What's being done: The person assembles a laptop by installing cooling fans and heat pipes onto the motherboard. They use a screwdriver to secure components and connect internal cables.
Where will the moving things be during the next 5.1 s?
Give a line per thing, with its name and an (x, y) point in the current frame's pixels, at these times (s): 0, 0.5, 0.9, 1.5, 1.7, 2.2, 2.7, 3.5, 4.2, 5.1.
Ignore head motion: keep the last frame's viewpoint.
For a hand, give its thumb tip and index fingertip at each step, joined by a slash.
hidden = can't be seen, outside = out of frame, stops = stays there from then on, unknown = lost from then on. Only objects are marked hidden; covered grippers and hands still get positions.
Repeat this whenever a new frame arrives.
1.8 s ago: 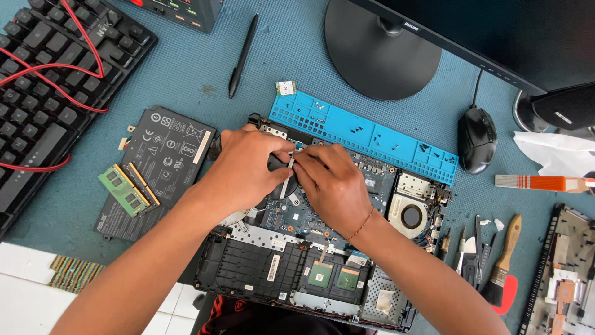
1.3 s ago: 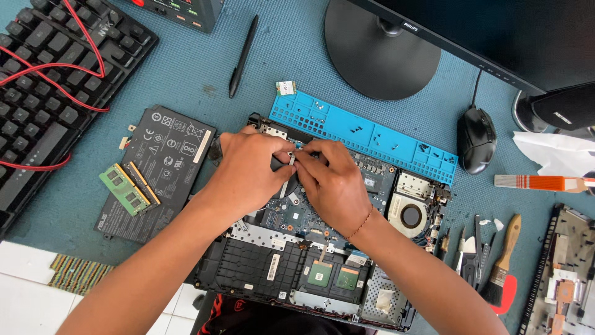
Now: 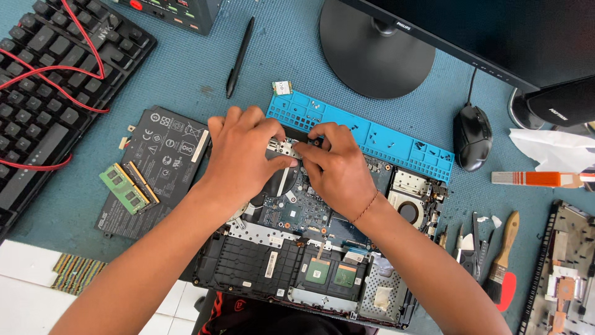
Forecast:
silver laptop cooling fan: (230, 210) (230, 210) (230, 210) (230, 202) (232, 194) (273, 176) (273, 179) (277, 178) stops
left hand: (292, 166)/(279, 141) (290, 164)/(293, 151) (267, 181)/(261, 133) (245, 209)/(218, 153) (254, 203)/(212, 146) (289, 182)/(261, 131) (288, 185)/(261, 139) (294, 185)/(269, 145) (296, 185)/(274, 147) (294, 182)/(273, 148)
right hand: (307, 149)/(297, 148) (356, 154)/(355, 137) (455, 202)/(457, 192) (398, 233)/(400, 221) (401, 232)/(403, 217) (397, 230)/(398, 213) (387, 231)/(388, 211) stops

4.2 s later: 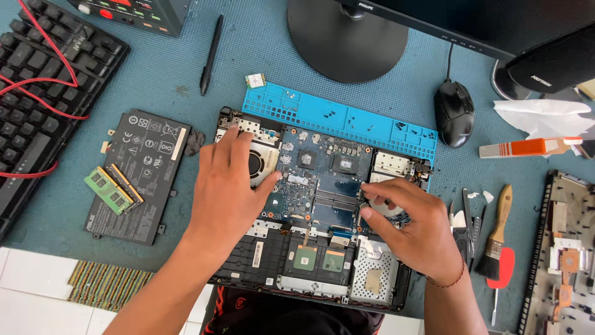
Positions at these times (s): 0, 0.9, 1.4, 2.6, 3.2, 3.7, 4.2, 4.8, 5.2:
left hand: (276, 175)/(249, 139) (274, 172)/(250, 140) (277, 184)/(252, 136) (228, 173)/(227, 153) (200, 176)/(226, 156) (204, 176)/(229, 158) (235, 191)/(233, 165) (238, 201)/(232, 167) (235, 206)/(227, 158)
right hand: (364, 211)/(364, 188) (361, 210)/(361, 188) (340, 209)/(341, 184) (245, 185)/(241, 144) (249, 184)/(241, 138) (255, 183)/(238, 142) (260, 175)/(238, 142) (249, 198)/(238, 147) (253, 184)/(245, 132)

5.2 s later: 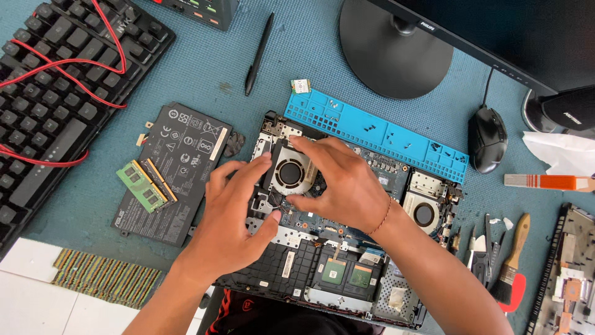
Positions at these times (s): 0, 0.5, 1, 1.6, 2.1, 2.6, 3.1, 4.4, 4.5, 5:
silver laptop cooling fan: (292, 173) (295, 173) (318, 162) (327, 174) (308, 154) (309, 149) stops
left hand: (275, 216)/(272, 166) (242, 160)/(265, 141) (269, 168)/(261, 160) (251, 171)/(267, 184) (264, 180)/(268, 184) (268, 206)/(269, 205) (268, 195)/(260, 204) (263, 191)/(263, 189) (260, 189)/(261, 187) (260, 217)/(258, 212)
right hand: (292, 194)/(294, 142) (294, 197)/(294, 133) (316, 187)/(330, 125) (324, 197)/(336, 135) (309, 175)/(304, 133) (294, 233)/(297, 200) (295, 227)/(298, 199) (291, 227)/(296, 198) stops

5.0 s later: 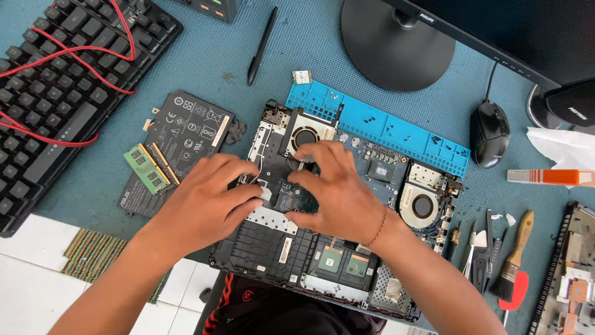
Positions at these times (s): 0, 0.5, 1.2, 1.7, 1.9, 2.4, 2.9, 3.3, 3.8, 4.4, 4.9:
silver laptop cooling fan: (308, 136) (306, 141) (293, 153) (290, 153) (290, 154) stops
left hand: (259, 200)/(257, 196) (266, 155)/(267, 148) (265, 141)/(282, 101) (268, 131)/(285, 103) (270, 135)/(287, 112) (273, 144)/(283, 123) (275, 146)/(283, 125) (280, 192)/(295, 136) (271, 182)/(294, 139) (272, 180)/(301, 135) (269, 182)/(277, 151)
right hand: (287, 216)/(291, 181) (296, 174)/(305, 121) (288, 185)/(291, 127) (287, 189)/(291, 131) (290, 189)/(292, 130) (289, 188)/(291, 134) (312, 182)/(321, 120) (311, 181)/(329, 125) (318, 168)/(328, 123) (322, 146)/(325, 123) (298, 196)/(295, 147)

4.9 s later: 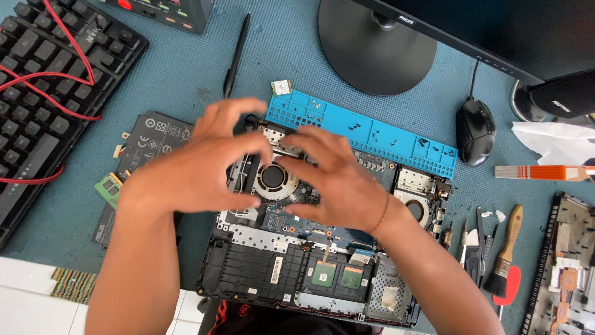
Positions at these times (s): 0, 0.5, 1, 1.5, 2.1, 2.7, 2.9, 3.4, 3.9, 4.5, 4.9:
left hand: (253, 204)/(258, 171) (258, 201)/(243, 220) (244, 205)/(242, 211) (233, 174)/(262, 154) (253, 176)/(259, 144) (248, 171)/(255, 149) (250, 170)/(255, 149) (255, 171)/(255, 127) (260, 168)/(257, 113) (274, 174)/(267, 105) (269, 174)/(270, 105)
right hand: (285, 213)/(277, 164) (287, 194)/(275, 153) (285, 197)/(273, 157) (284, 204)/(275, 157) (281, 197)/(270, 159) (271, 201)/(271, 161) (271, 199)/(270, 162) (272, 201)/(272, 160) (273, 203)/(270, 158) (286, 200)/(286, 177) (327, 213)/(327, 183)

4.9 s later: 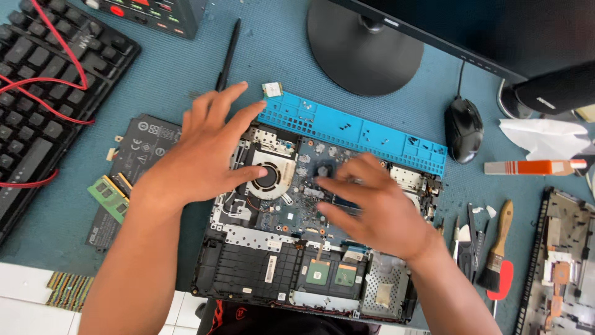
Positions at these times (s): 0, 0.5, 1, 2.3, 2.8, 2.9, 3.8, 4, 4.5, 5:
left hand: (262, 173)/(261, 106) (297, 221)/(287, 181) (290, 192)/(295, 164) (281, 195)/(296, 165) (270, 197)/(294, 171) (274, 206)/(298, 173) (280, 198)/(297, 182) (284, 197)/(300, 181) (285, 206)/(307, 187) (395, 274)/(391, 233)
right hand: (319, 210)/(318, 181) (379, 257)/(379, 228) (413, 271)/(416, 246) (392, 228)/(397, 207) (391, 228)/(396, 207) (391, 229)/(395, 207) (392, 228)/(395, 206) (391, 228)/(395, 207) (428, 224)/(430, 207) (440, 249)/(438, 238)

